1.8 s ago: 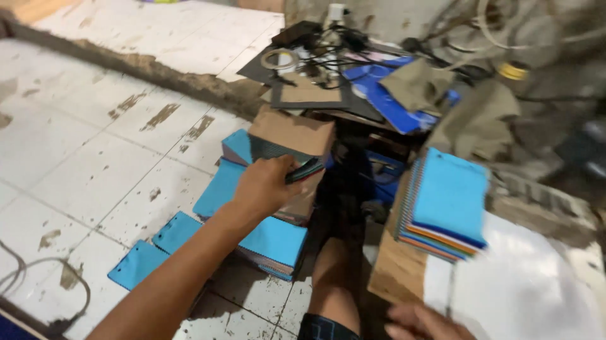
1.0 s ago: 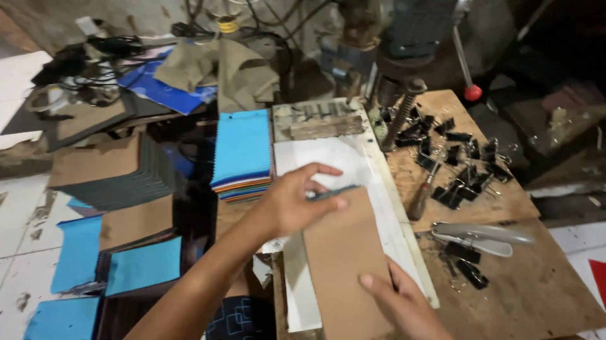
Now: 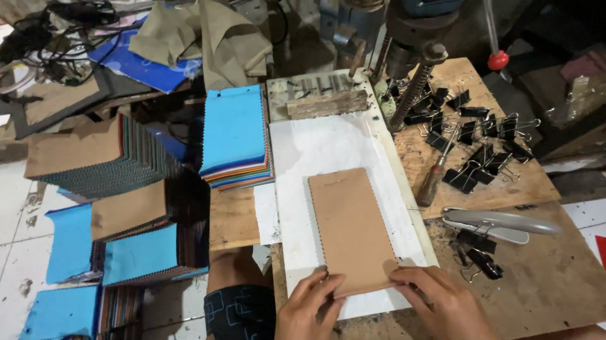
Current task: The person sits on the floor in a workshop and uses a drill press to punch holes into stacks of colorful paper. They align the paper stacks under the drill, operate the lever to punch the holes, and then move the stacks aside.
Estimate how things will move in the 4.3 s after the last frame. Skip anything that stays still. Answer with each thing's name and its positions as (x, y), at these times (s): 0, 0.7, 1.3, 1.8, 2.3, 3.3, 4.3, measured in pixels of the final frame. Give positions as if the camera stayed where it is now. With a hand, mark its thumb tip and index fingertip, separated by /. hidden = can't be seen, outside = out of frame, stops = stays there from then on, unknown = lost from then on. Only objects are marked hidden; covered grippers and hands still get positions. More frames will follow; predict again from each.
tan-topped fabric swatch stack: (351, 231) (366, 238) (351, 238) (338, 231) (333, 222) (333, 221) (367, 220)
grey plier stapler: (497, 225) (479, 218) (346, 242) (342, 239) (343, 239) (344, 238) (328, 236)
left hand: (344, 302)/(342, 277) (306, 203)/(309, 186) (307, 233)/(308, 225) (305, 231)/(301, 233) stops
right hand: (401, 291)/(396, 275) (482, 226)/(489, 209) (348, 253)/(334, 222) (337, 247)/(342, 234) (342, 256)/(342, 236) (338, 248)/(346, 232) (324, 248)/(322, 222)

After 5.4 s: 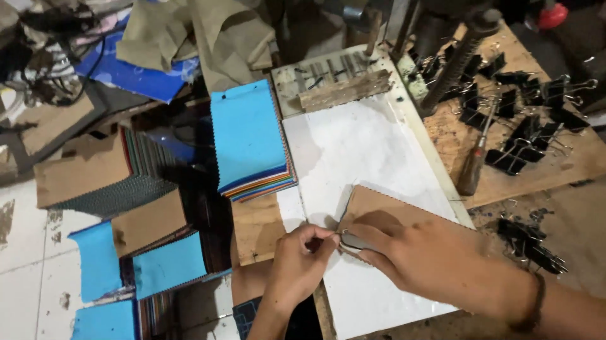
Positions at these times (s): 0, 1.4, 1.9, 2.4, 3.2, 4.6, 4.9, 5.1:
tan-topped fabric swatch stack: (398, 219) (409, 232) (401, 223) (393, 219) (393, 222) (363, 173) stops
blue-topped fabric swatch stack: (169, 264) (169, 264) (169, 264) (169, 264) (169, 264) (169, 264) (181, 255) (162, 265)
grey plier stapler: (358, 242) (551, 221) (527, 236) stops
left hand: (336, 237)/(337, 239) (333, 225)/(349, 211) (423, 308)/(412, 276) (375, 303)/(376, 282) (381, 299)/(377, 278) (145, 275)/(130, 278) (151, 270)/(142, 276) (157, 272)/(148, 272)
right hand: (365, 256)/(342, 224) (550, 196)/(541, 171) (478, 270)/(458, 237) (444, 288)/(439, 274) (453, 299)/(442, 276) unknown

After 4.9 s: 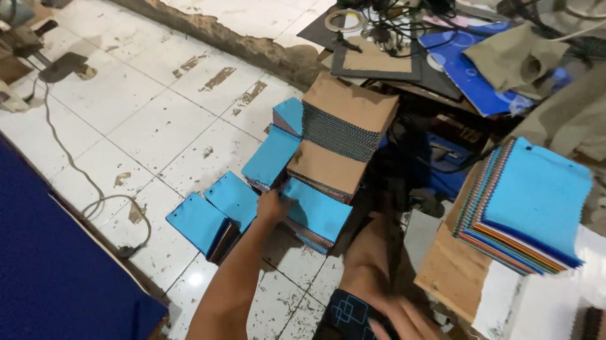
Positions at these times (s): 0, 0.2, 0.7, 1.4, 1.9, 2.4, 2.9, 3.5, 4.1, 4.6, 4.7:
blue-topped fabric swatch stack: (317, 210) (320, 209) (318, 210) outside outside outside outside outside outside outside outside
left hand: (292, 199)/(280, 196) (299, 206)/(291, 199) (320, 220)/(314, 200) outside/(514, 290) outside outside outside outside outside outside outside
right hand: (354, 305)/(358, 277) (321, 251)/(315, 235) (323, 228)/(318, 205) outside outside outside outside outside outside outside outside

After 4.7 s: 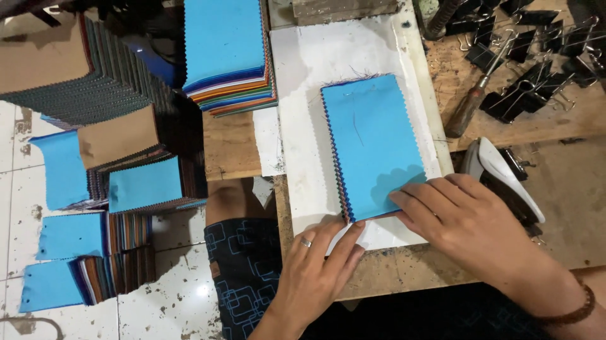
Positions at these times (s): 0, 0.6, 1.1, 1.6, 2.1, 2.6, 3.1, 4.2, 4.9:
blue-topped fabric swatch stack: (373, 148) (375, 151) (382, 149) (391, 152) (389, 147) (398, 144) (390, 146) (378, 142) (387, 140)
left hand: (360, 249)/(360, 223) (358, 248)/(354, 227) (361, 227)/(360, 207) (351, 113)/(328, 99) (379, 107)/(334, 88) (387, 221)/(344, 168) (364, 225)/(363, 196) (284, 86)/(289, 76) (374, 126)/(358, 87)
right hand: (397, 215)/(397, 195) (398, 216)/(399, 199) (433, 226)/(425, 198) (452, 107)/(425, 93) (422, 120)/(415, 93) (435, 224)/(441, 191) (428, 215)/(430, 189) (399, 85)/(401, 69) (415, 94)/(413, 68)

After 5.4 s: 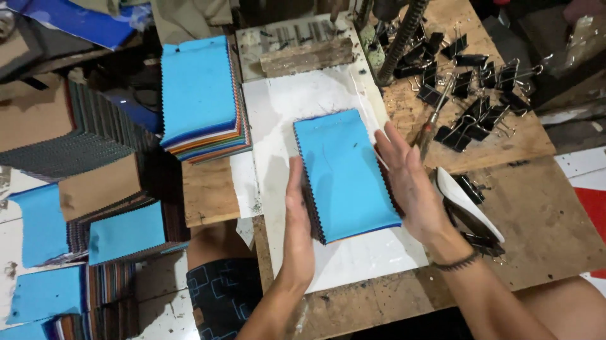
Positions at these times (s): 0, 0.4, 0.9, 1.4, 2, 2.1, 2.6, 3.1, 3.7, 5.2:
left hand: (291, 200)/(297, 160) (325, 252)/(327, 232) (325, 250)/(325, 231) (328, 248)/(325, 230) (329, 251)/(312, 214) (327, 251)/(308, 215) (333, 260)/(328, 246) (334, 259)/(335, 237) (331, 256)/(335, 239) (330, 222)/(326, 252)
right hand: (412, 153)/(386, 126) (390, 242)/(381, 222) (385, 238)/(377, 219) (385, 236)/(377, 217) (363, 244)/(353, 218) (361, 240)/(353, 215) (365, 227)/(352, 212) (364, 224)/(352, 212) (343, 157)/(337, 132) (371, 246)/(372, 222)

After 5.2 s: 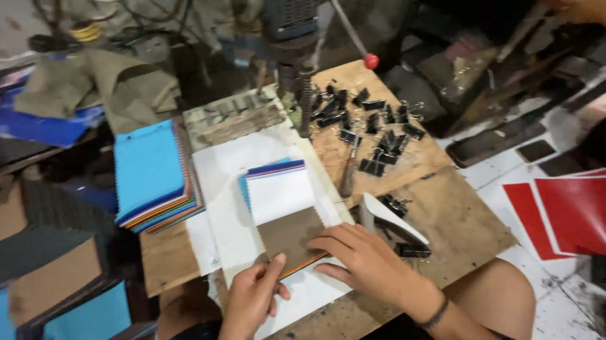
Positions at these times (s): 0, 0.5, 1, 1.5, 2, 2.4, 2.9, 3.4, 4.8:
black binder clip: (412, 250) (414, 255) (342, 268) (326, 291) (294, 290) (300, 289) (293, 292) (291, 289) (305, 260)
left hand: (282, 255)/(283, 283) (286, 259)/(288, 284) (285, 261)/(290, 281) (287, 260)/(293, 277) (290, 264)/(288, 282) (290, 263)/(284, 286) (289, 264)/(288, 284) (288, 263)/(280, 291) (290, 268)/(293, 287)
right hand: (318, 268)/(314, 246) (425, 258)/(421, 246) (363, 255)/(355, 278) (345, 304)/(340, 305) (315, 299)/(309, 305) (318, 300)/(320, 310) (312, 299)/(321, 315) (312, 296)/(320, 313) (319, 271)/(310, 289)

